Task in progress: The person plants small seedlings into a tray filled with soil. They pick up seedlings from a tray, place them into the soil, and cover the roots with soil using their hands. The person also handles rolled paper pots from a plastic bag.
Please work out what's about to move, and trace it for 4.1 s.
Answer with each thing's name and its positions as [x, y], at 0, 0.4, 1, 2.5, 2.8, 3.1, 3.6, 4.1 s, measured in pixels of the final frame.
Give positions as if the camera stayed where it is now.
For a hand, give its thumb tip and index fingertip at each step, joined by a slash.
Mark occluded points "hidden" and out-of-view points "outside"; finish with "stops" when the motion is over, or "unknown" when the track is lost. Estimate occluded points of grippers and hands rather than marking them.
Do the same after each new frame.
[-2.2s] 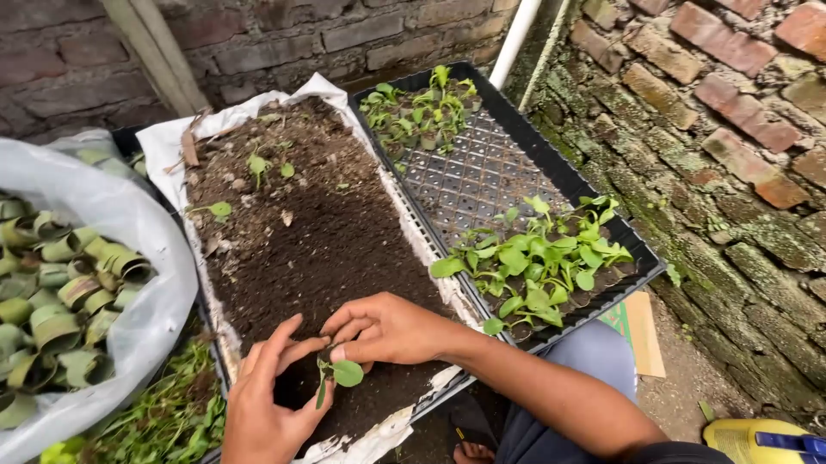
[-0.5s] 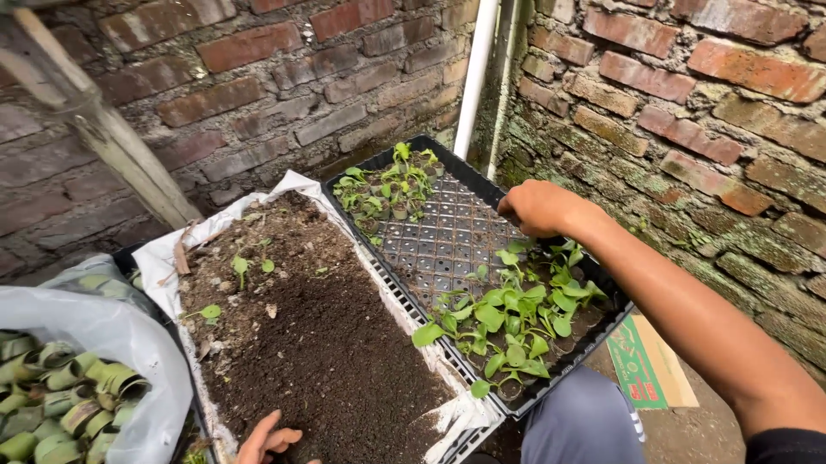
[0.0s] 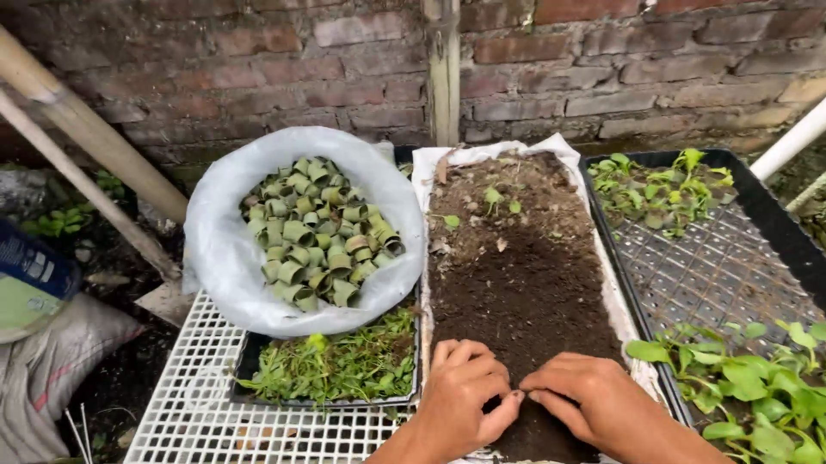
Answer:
left hand: [514, 386]/[507, 395] [294, 228]/[300, 213] [300, 208]/[296, 211] [302, 333]/[307, 323] [303, 357]/[297, 360] [289, 359]/[291, 357] [287, 332]/[294, 310] [216, 383]/[225, 374]
right hand: [538, 398]/[529, 399] [546, 396]/[549, 392] [550, 401]/[547, 387] [576, 397]/[589, 401] [572, 401]/[573, 400] [571, 403]/[569, 400] [571, 402]/[569, 401] [567, 408]/[565, 405]

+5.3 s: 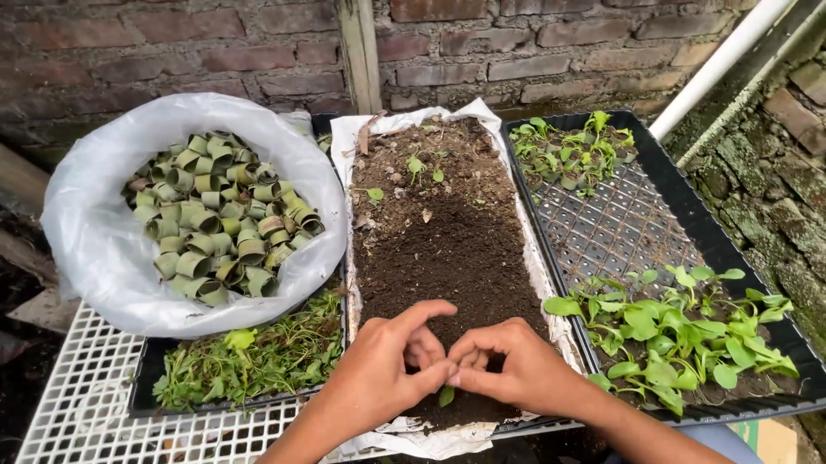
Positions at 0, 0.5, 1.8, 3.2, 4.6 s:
seedling with dark green oval leaves: [447, 391] [449, 329] [353, 314] [399, 310] [399, 310]
left hand: [446, 367]/[455, 315] [483, 383]/[477, 340] [369, 315]/[373, 327] [410, 313]/[411, 321] [413, 314]/[410, 304]
right hand: [447, 379]/[449, 375] [487, 332]/[483, 323] [417, 306]/[421, 315] [441, 282]/[424, 284] [442, 374]/[413, 342]

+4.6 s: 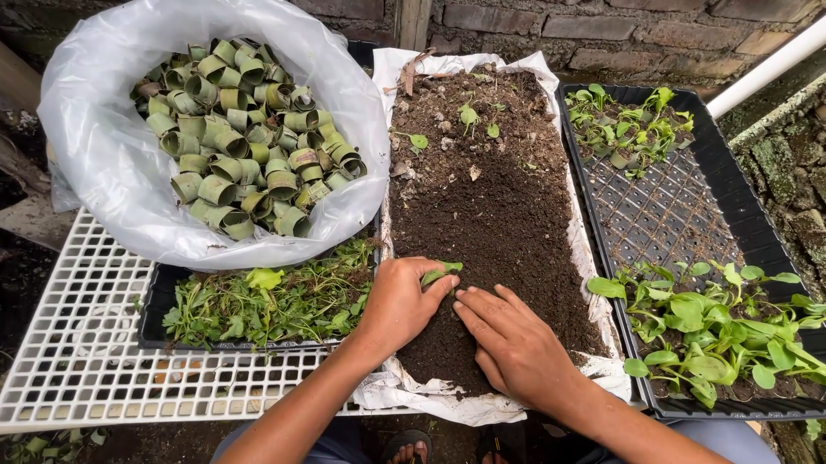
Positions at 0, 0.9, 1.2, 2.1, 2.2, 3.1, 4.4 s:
left hand: [456, 279]/[452, 267] [440, 284]/[456, 271] [426, 283]/[434, 268] [448, 287]/[459, 273] [451, 281]/[459, 271] [452, 282]/[461, 268] [436, 282]/[450, 273]
right hand: [479, 344]/[454, 308] [469, 332]/[469, 281] [457, 353]/[458, 304] [499, 302]/[478, 279] [487, 322]/[469, 291] [463, 332]/[457, 286] [482, 328]/[478, 323]

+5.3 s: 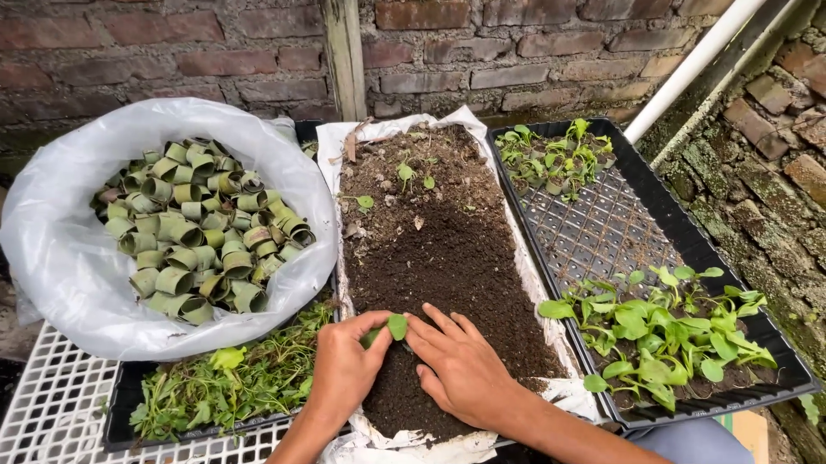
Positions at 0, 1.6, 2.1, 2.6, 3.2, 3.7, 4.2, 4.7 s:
seedling with dark green oval leaves: [388, 329] [614, 213] hidden hidden hidden hidden hidden hidden
right hand: [418, 367]/[400, 325] [633, 242]/[629, 225] [670, 269]/[675, 262] [669, 248]/[653, 228] [500, 311]/[490, 303] [508, 313]/[499, 295] [509, 319]/[501, 299] [511, 321]/[501, 300]

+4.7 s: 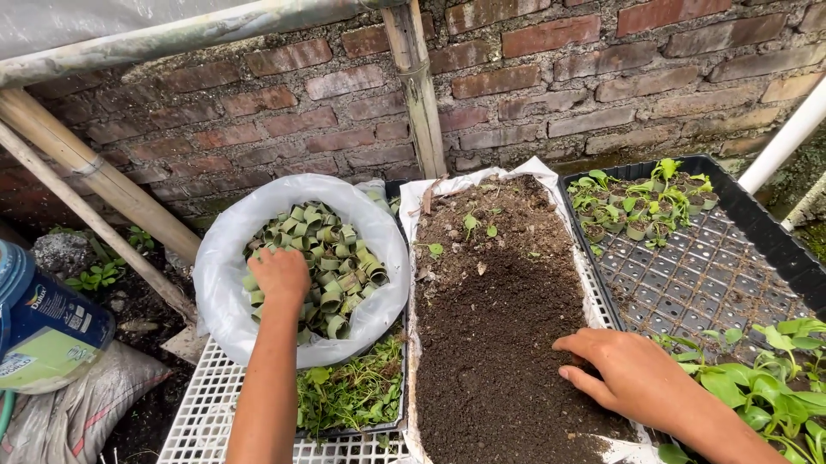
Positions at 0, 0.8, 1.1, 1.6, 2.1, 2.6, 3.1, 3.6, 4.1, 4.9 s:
rolled green pot: hidden [316, 234] [496, 347] [543, 364] [530, 384] stops
seedling with bright yellow-green leaves: [318, 376] [318, 376] [318, 376] [318, 376] [318, 376] [318, 376] [312, 371] [293, 349] [467, 392] [464, 391]
left hand: [294, 270]/[291, 264] [317, 238]/[322, 245] [479, 341]/[483, 351] [412, 346]/[422, 331] [309, 344]/[311, 336] [295, 391]/[306, 370] [298, 373]/[301, 365] [296, 359]/[298, 353] [460, 405]/[465, 392] [470, 407]/[486, 405]
right hand: [560, 369]/[554, 347] [556, 371]/[545, 347] [520, 399]/[520, 326] [538, 383]/[526, 355] [544, 408]/[519, 366] [582, 392]/[561, 357] [583, 394]/[563, 359] [553, 406]/[537, 377] [482, 415]/[483, 406] [497, 426]/[495, 449]

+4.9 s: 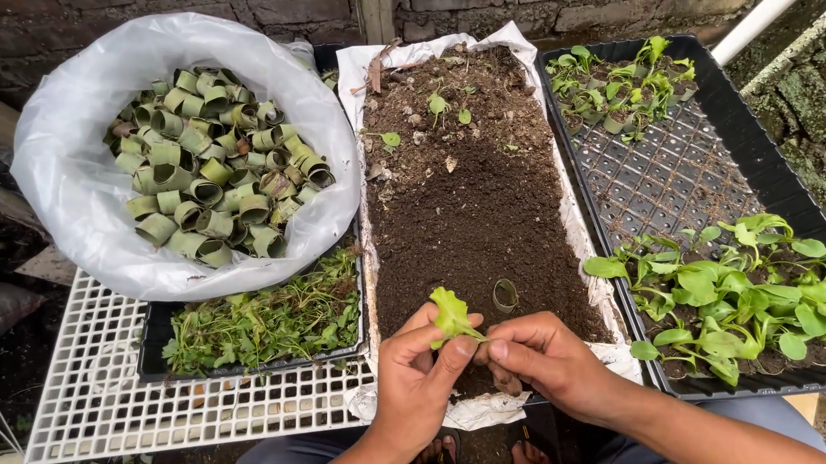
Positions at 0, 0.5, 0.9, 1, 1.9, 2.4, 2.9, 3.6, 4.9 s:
rolled green pot: [505, 295] [505, 295] [505, 295] [505, 295] [505, 295] [507, 296] [507, 288] [463, 362] [417, 300]
seedling with bright yellow-green leaves: [453, 317] [339, 263] [326, 280] [324, 281] [335, 289] [346, 285] [353, 285] stops
left hand: [472, 340]/[485, 334] [356, 276]/[365, 274] [339, 290]/[350, 301] [337, 293]/[345, 310] [346, 303]/[350, 310] [360, 302]/[359, 301] [365, 302]/[371, 296] [360, 299]/[366, 291] [362, 290]/[364, 314]
right hand: [492, 352]/[487, 373] [423, 323]/[417, 278] [420, 353]/[392, 297] [426, 345]/[391, 291] [428, 261]/[382, 252] [507, 321]/[487, 285] [509, 307]/[477, 267] [483, 371]/[434, 344] [425, 311]/[412, 281]

